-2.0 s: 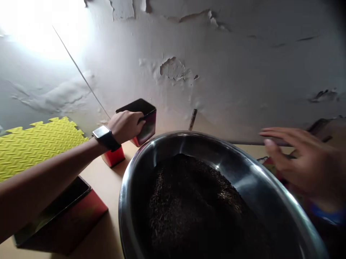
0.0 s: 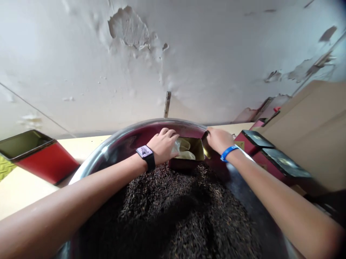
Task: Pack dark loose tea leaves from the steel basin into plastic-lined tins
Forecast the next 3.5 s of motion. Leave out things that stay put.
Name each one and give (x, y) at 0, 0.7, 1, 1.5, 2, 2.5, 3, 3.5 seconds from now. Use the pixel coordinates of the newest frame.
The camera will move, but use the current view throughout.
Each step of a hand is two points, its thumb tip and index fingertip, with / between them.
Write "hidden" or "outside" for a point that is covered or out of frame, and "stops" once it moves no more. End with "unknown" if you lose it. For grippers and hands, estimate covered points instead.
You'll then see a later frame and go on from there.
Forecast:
clear plastic liner bag: (183, 150) (184, 151) (186, 149) (192, 139) (182, 139) (186, 140) (186, 142) (181, 141)
tin lid with gold interior: (207, 147) (204, 156) stops
left hand: (180, 153)/(180, 137) (178, 148)/(177, 149) (179, 143)/(181, 138) (186, 146)/(185, 143) (176, 135)/(176, 135) (173, 140)/(178, 134) (175, 140)/(177, 135) (181, 153)/(181, 132)
right hand: (210, 135)/(208, 133) (188, 151)/(187, 150) (194, 140)/(190, 141) (198, 130)/(197, 122) (184, 145)/(183, 128) (198, 140)/(191, 127) (197, 138)/(191, 136) (189, 147)/(183, 148)

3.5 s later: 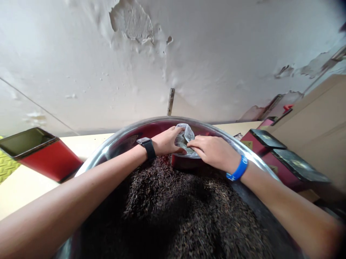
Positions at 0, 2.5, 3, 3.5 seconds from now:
dark red rectangular tea tin: (187, 158) (182, 153) stops
right hand: (195, 148)/(189, 148) (190, 160)/(193, 141) (189, 160)/(189, 141) unknown

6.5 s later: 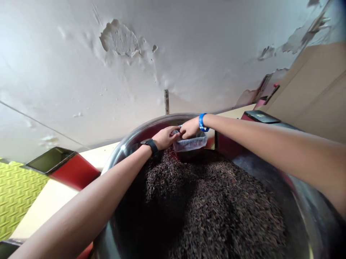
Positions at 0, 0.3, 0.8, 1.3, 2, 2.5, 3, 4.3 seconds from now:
handful of dark tea leaves: hidden hidden hidden hidden hidden (168, 142) (175, 126) (188, 138)
left hand: (180, 134)/(181, 128) (178, 131)/(178, 122) (173, 153)/(168, 145) (179, 161)/(172, 152) (177, 159)/(173, 156) (172, 145)/(168, 141) (182, 128)/(178, 121) (185, 142)/(193, 136)
right hand: (179, 136)/(179, 134) (193, 131)/(188, 124) (196, 131)/(192, 126) (200, 129)/(193, 126) (199, 129)/(193, 126) (199, 129)/(193, 126) (197, 129)/(188, 127) (192, 126)/(184, 123)

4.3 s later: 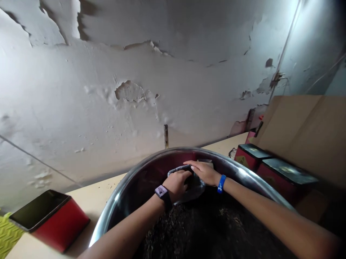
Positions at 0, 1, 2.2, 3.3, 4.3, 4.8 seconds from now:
dark red rectangular tea tin: (188, 189) (197, 194) (187, 196) (197, 193) (191, 200) (195, 194)
clear plastic liner bag: (189, 185) (196, 190) (186, 191) (195, 188) (189, 195) (194, 187)
left hand: (187, 185)/(194, 177) (196, 175)/(191, 181) (179, 172)/(180, 173) (185, 176)/(183, 177) stops
right hand: (192, 167)/(184, 163) (196, 173)/(186, 170) (195, 182)/(183, 179) (182, 247)/(177, 235) (186, 191)/(183, 190) outside/(181, 250)

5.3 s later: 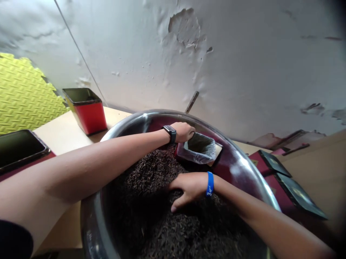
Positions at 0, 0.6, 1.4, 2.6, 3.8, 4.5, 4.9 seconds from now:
dark red rectangular tea tin: (196, 153) (194, 154) (192, 143) (194, 150) stops
clear plastic liner bag: (197, 148) (194, 151) (192, 140) (196, 145) stops
handful of dark tea leaves: (175, 195) (199, 141) hidden hidden hidden hidden hidden
left hand: (195, 134)/(192, 135) (195, 134)/(193, 135) (238, 183)/(235, 181) outside outside (225, 211)/(231, 208) (257, 220)/(262, 212)
right hand: (173, 207)/(169, 198) (196, 144)/(192, 138) (204, 135)/(202, 135) (203, 137)/(201, 135) (203, 137)/(201, 136) stops

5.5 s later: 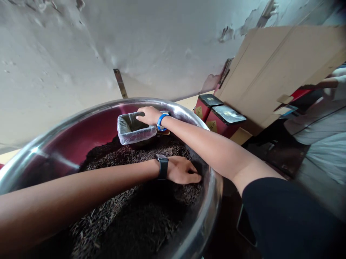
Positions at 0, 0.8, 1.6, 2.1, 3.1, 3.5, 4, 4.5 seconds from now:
dark red rectangular tea tin: (137, 133) (137, 134) (139, 145) (138, 146) (127, 124) (132, 140) stops
clear plastic liner bag: (137, 128) (136, 129) (138, 142) (138, 142) (126, 121) (132, 134) stops
handful of dark tea leaves: hidden (168, 187) (134, 126) (140, 133) hidden hidden hidden hidden
left hand: (203, 178)/(195, 180) (173, 198)/(172, 185) (139, 131)/(140, 123) (143, 139)/(143, 132) (131, 130)/(135, 125) (130, 129)/(134, 126) (132, 130)/(136, 128) (133, 133)/(137, 130)
right hand: (137, 117)/(137, 117) (134, 117)/(135, 117) (127, 110)/(133, 123) (122, 113)/(126, 126) (75, 161)/(79, 161) (127, 206)/(111, 189) (132, 207)/(118, 192) (128, 206)/(135, 188)

